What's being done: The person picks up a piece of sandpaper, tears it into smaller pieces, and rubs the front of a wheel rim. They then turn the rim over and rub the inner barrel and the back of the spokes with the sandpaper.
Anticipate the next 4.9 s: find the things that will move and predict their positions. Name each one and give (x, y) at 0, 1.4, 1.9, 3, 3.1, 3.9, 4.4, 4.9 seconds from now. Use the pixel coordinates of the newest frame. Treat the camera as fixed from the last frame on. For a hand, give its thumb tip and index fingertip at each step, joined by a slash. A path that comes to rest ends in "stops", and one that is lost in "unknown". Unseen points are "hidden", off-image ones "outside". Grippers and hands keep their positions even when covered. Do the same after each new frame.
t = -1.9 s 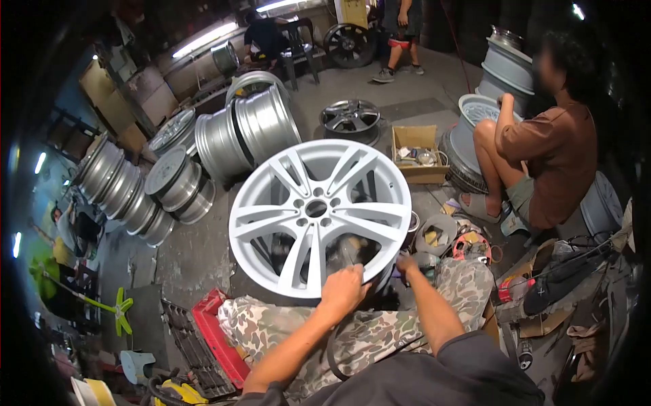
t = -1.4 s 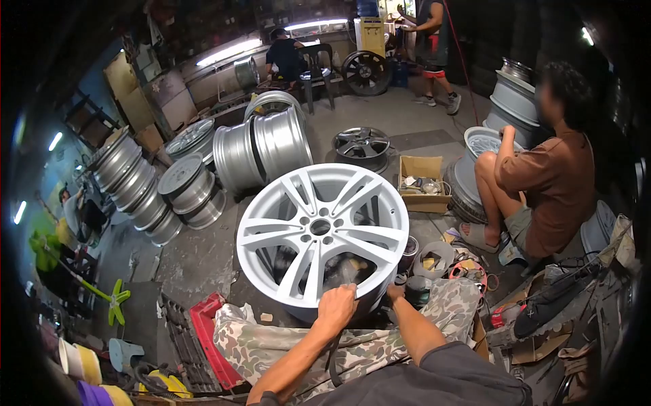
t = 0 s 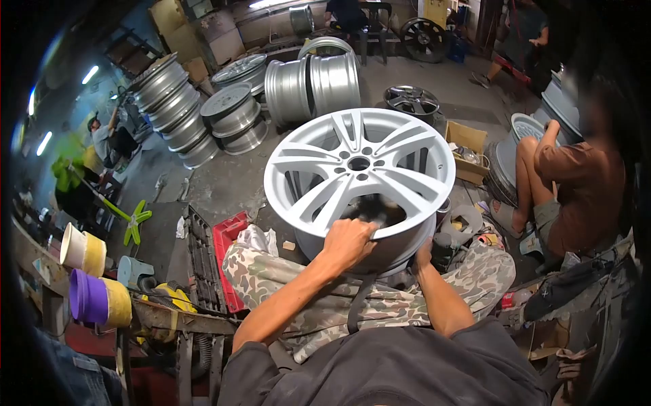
gray primed wheel rim: (359, 183) (363, 143) (366, 149) (367, 148) (370, 148) (352, 139) (326, 152) (326, 157)
left hand: (371, 244)/(372, 230) (288, 120)/(282, 134) (296, 125)/(291, 142) (294, 120)/(281, 132) (292, 119)/(278, 132) (273, 126)/(272, 140) (256, 162)/(260, 171) (270, 269)/(257, 268)
right hand: (428, 233)/(419, 239) (456, 154)/(442, 156) (463, 120)/(447, 125) (390, 97)/(401, 112) (386, 94)/(397, 112) (361, 95)/(376, 107) (361, 95)/(365, 98) (390, 80)/(387, 87)

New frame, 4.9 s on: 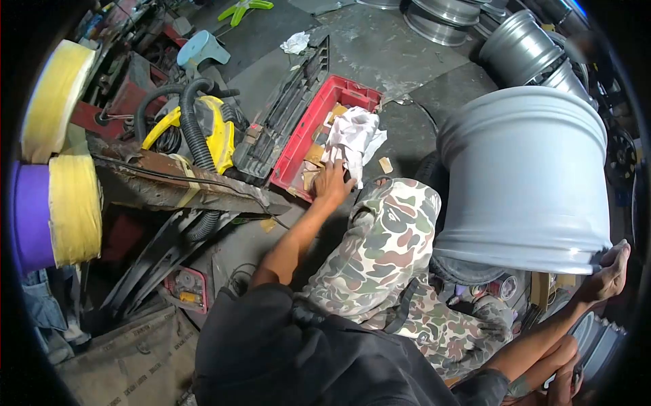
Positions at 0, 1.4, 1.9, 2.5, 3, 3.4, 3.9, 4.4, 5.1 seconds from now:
gray primed wheel rim: (524, 181) (529, 190) (549, 197) (582, 296) (550, 263) (552, 307) (547, 269) (556, 236) (574, 219)
small purple sandpaper piece: (460, 290) (460, 290) (460, 290) (460, 290) (460, 290) (460, 290) (460, 290) (501, 288) (578, 275)
red toolbox with black lid: (313, 132) (318, 122) (312, 114) (282, 94) stops
left hand: (353, 179)/(341, 164) (320, 113)/(310, 105) (283, 80)/(273, 78) (364, 61)/(364, 65) (617, 244)/(615, 218) (589, 308)/(607, 290) (598, 258)/(606, 237) (607, 192)/(606, 170) (611, 162)/(606, 142)
right hand: (622, 256)/(614, 247) (623, 262)/(606, 269) (622, 257)/(603, 266) (606, 317)/(605, 315) (459, 345)/(455, 350) (429, 345)/(430, 347) (453, 344)/(451, 344) (453, 272)/(454, 272) (571, 275)/(575, 269)

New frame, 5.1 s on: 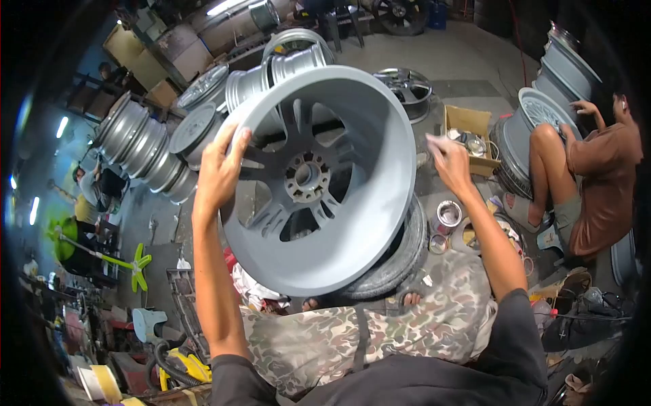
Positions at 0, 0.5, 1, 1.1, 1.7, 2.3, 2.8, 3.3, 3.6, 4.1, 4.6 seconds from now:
gray primed wheel rim: (313, 181) (300, 175) (300, 180) (301, 180) (296, 176) (295, 178) (296, 178) (294, 180) (291, 178) (298, 174) (292, 184)
small purple sandpaper piece: (432, 140) (332, 69) (318, 78) (270, 102) (348, 81) (405, 133) (311, 70) (226, 131) (396, 117) (345, 67) (379, 232)
left hand: (248, 134)/(247, 123) (231, 146)/(239, 149) (231, 147)/(243, 144) (225, 149)/(237, 146) (219, 145)/(231, 146) (223, 146)/(233, 147) (218, 148)/(231, 153) (218, 147)/(232, 142) (224, 146)/(230, 144) (234, 151)/(231, 136) (223, 147)/(224, 134)
right hand: (433, 149)/(429, 140) (329, 93)/(327, 75) (323, 100)/(317, 80) (294, 114)/(278, 94) (353, 101)/(349, 84) (399, 141)/(400, 128) (310, 89)/(300, 72) (256, 134)/(240, 120) (397, 132)/(394, 115) (359, 85)/(353, 70) (387, 243)/(381, 232)

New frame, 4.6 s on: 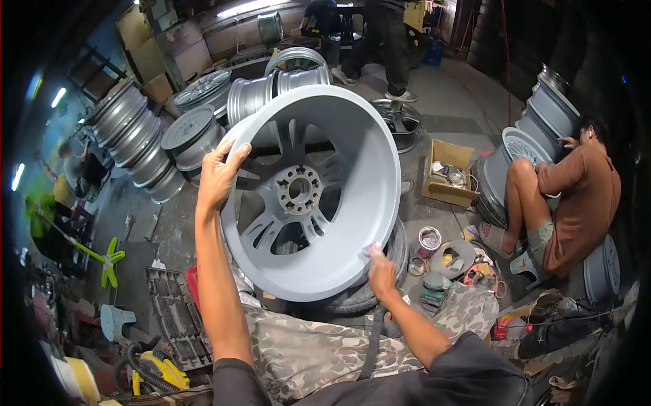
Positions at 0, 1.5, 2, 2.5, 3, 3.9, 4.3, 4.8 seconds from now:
gray primed wheel rim: (307, 193) (309, 202) (296, 208) (299, 212) (302, 209) (306, 208) (312, 205) (316, 202)
small purple sandpaper piece: (369, 250) (252, 210) (274, 283) (257, 265) (253, 253) (368, 268) (374, 264) (386, 253)
left hand: (248, 146)/(248, 134) (204, 133)/(261, 141) (203, 133)/(260, 141) (212, 133)/(264, 140) (249, 136)/(261, 136) (242, 139)/(241, 129) (247, 141)/(244, 130) (249, 142)/(247, 134)
right hand: (375, 260)/(370, 250) (243, 218)/(242, 214) (280, 294)/(267, 289) (253, 282)/(245, 275) (255, 272)/(251, 268) (360, 271)/(361, 271) (365, 266)/(366, 267) (378, 249)/(380, 250)

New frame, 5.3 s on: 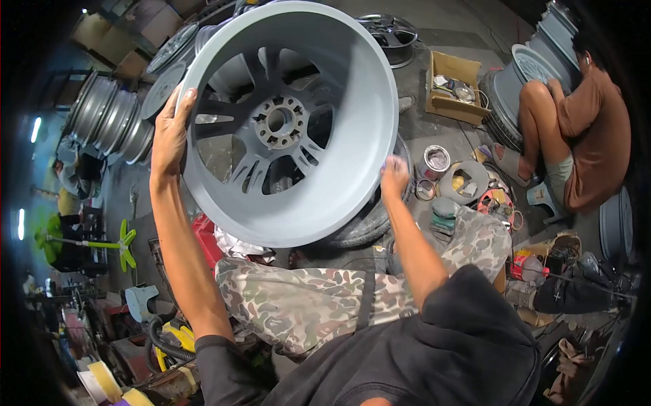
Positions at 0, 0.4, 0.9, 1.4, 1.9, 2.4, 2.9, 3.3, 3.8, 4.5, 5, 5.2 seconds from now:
gray primed wheel rim: (287, 124) (285, 119) (287, 118) (274, 127) (254, 138) (232, 146) (250, 135) (256, 133) (248, 135) (244, 137) (250, 132) (250, 131)
small purple sandpaper piece: (391, 163) (389, 53) (372, 31) (354, 196) (280, 126) (286, 133) (297, 120) (300, 110) (284, 130) (297, 122) (294, 121) (291, 115)
left hand: (191, 91)/(195, 81) (196, 94)/(196, 81) (191, 94)/(194, 85) (188, 96)/(192, 84) (194, 129)/(181, 105) (199, 134)/(184, 102) (208, 130)/(197, 98) (206, 129)/(195, 101) stops
right hand: (390, 155)/(389, 155) (385, 51)/(384, 51) (364, 34)/(365, 33) (353, 192)/(354, 192) (288, 137)/(281, 127) (282, 138)/(283, 131) (302, 134)/(300, 130) (294, 116)/(289, 115) (288, 135)/(290, 133) (300, 131)/(302, 129) (299, 116)/(296, 115) (290, 111)/(286, 111)

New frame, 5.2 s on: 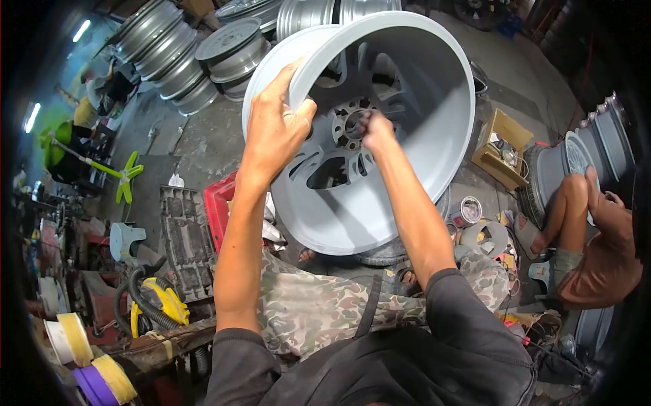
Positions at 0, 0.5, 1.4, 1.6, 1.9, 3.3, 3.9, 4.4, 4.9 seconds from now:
gray primed wheel rim: (358, 130) (359, 133) (352, 142) (355, 142) (354, 141) (357, 136) stops
small purple sandpaper piece: (364, 120) (369, 126) (365, 124) (364, 121) (370, 129) (359, 178) (325, 199) hidden hidden
left hand: (306, 102)/(304, 62) (304, 102)/(306, 62) (315, 109)/(316, 68) (315, 109)/(315, 66) (312, 105)/(311, 63) (320, 110)/(319, 69) (318, 113)/(318, 70) stops
right hand: (365, 115)/(360, 114) (382, 136)/(364, 116) (370, 123)/(365, 120) (367, 117)/(368, 120) (368, 135)/(372, 130) (356, 186)/(357, 185) (332, 205)/(328, 202) (337, 193)/(338, 194) (343, 196)/(340, 194)

